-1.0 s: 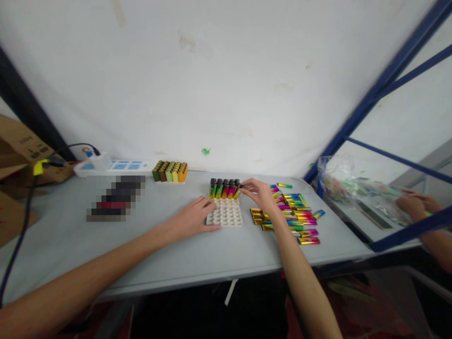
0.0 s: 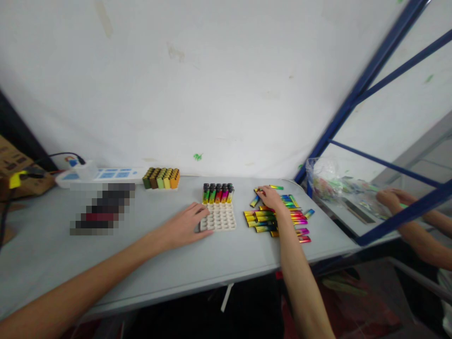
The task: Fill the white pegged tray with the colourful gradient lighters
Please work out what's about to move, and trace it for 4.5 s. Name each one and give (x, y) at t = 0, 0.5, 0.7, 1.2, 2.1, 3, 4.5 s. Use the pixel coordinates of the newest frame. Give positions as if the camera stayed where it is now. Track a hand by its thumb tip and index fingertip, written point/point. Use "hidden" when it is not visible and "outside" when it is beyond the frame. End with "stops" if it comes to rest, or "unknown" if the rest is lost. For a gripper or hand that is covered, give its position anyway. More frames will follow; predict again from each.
blue-gold gradient lighter: (256, 200) (253, 193) (251, 193) (253, 186) (223, 192) (208, 195) (206, 197)
pink-gold gradient lighter: hidden hidden hidden hidden hidden (251, 197) (246, 187)
right hand: (258, 192)/(257, 189) (259, 192)/(257, 188) (256, 191)/(254, 188) (253, 187)/(252, 187) (221, 195)/(222, 191) (206, 198)/(208, 194) (244, 191)/(246, 187)

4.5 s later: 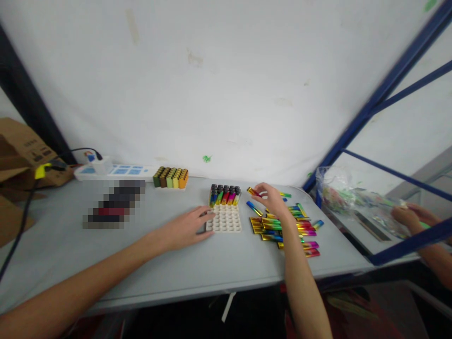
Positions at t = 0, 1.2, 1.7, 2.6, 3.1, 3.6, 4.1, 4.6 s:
pink-gold gradient lighter: (254, 192) (228, 201) (221, 199) stops
blue-gold gradient lighter: (254, 208) (254, 208) (254, 208) (254, 208) (249, 198) (241, 197) (231, 199) (225, 200)
right hand: (252, 196)/(254, 192) (225, 206)/(227, 201) (219, 200)/(221, 197) (251, 201)/(253, 198) (246, 200)/(248, 196) (240, 200)/(241, 192) (232, 202)/(226, 194) (229, 200)/(225, 196)

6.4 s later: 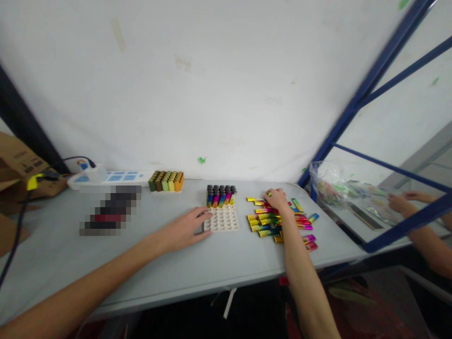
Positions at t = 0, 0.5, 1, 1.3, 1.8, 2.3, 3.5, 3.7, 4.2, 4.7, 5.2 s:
green-gold gradient lighter: (271, 193) (260, 186) (241, 187) (239, 189) (233, 196) (229, 199) stops
yellow-gold gradient lighter: (253, 200) (253, 200) (253, 200) (253, 200) (253, 200) (253, 200) (253, 200) (247, 198) (251, 201) (232, 199) (232, 201)
right hand: (265, 195)/(266, 195) (256, 191)/(258, 182) (238, 196)/(244, 174) (236, 198)/(237, 184) (235, 196)/(237, 181) (233, 197)/(233, 191) (255, 196)/(256, 192) (250, 200)/(249, 199) (253, 190)/(252, 186) (235, 198)/(239, 194) (236, 199)/(236, 194)

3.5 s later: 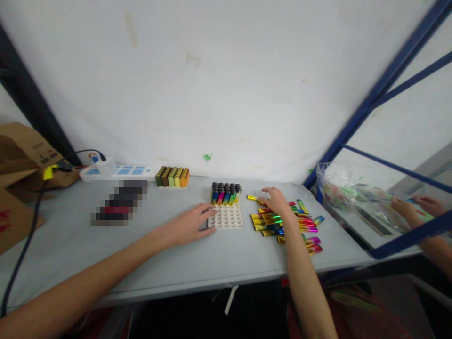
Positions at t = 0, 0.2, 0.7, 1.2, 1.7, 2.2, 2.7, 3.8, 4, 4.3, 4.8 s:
yellow-gold gradient lighter: (253, 198) (252, 196) (256, 199) (239, 196) stops
red-gold gradient lighter: hidden hidden (259, 204) (259, 204) (259, 204) (259, 204) (259, 204) (259, 204) (255, 202) (252, 192) (235, 196)
right hand: (260, 195)/(260, 192) (254, 199)/(254, 198) (258, 189)/(257, 185) (240, 196)/(244, 193) (240, 197)/(241, 192) (241, 196)/(240, 192) (242, 195)/(237, 192) (260, 198)/(259, 195) (258, 206)/(256, 203) (255, 195)/(254, 192) (234, 199)/(234, 194)

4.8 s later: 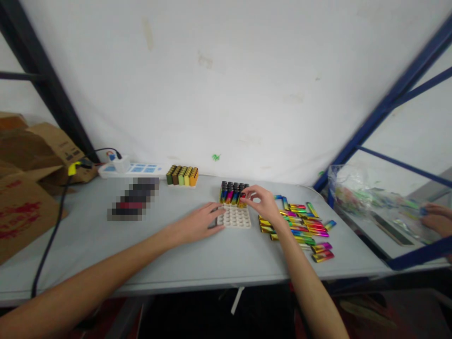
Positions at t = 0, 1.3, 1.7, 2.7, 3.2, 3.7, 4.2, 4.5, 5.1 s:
red-gold gradient lighter: (244, 196) (224, 196) stops
blue-gold gradient lighter: hidden (273, 197) (265, 194) (233, 194) (230, 195) stops
blue-gold gradient lighter: (285, 202) (285, 202) (285, 202) (285, 202) (285, 202) (278, 196) (272, 192) (261, 188) (238, 196)
right hand: (242, 199)/(242, 194) (274, 192)/(269, 188) (266, 196)/(263, 193) (235, 194)/(233, 190) (232, 194)/(230, 191) (266, 185)/(264, 181) (271, 196)/(271, 193) (259, 191)/(260, 186) (240, 195)/(240, 191)

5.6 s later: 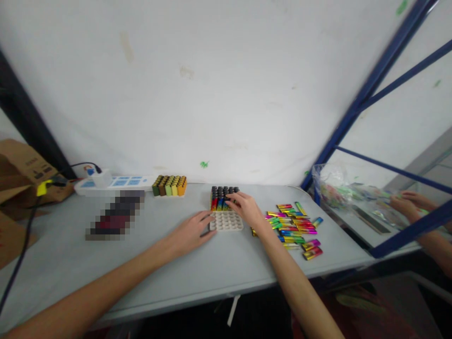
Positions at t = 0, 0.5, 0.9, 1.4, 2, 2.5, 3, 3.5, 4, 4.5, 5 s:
green-gold gradient lighter: hidden hidden hidden hidden (255, 199) (243, 195) (236, 201) (233, 202) stops
bunch of colourful gradient lighters: (290, 228) (290, 228) (286, 226) (275, 220) stops
right hand: (227, 202)/(225, 198) (276, 203)/(273, 199) (283, 234)/(282, 217) (265, 213)/(265, 202) (249, 207)/(250, 196) (241, 202)/(239, 194) (236, 204)/(238, 196) (234, 203)/(233, 196) (235, 203)/(231, 198) (262, 194)/(255, 190) (276, 237)/(267, 225)

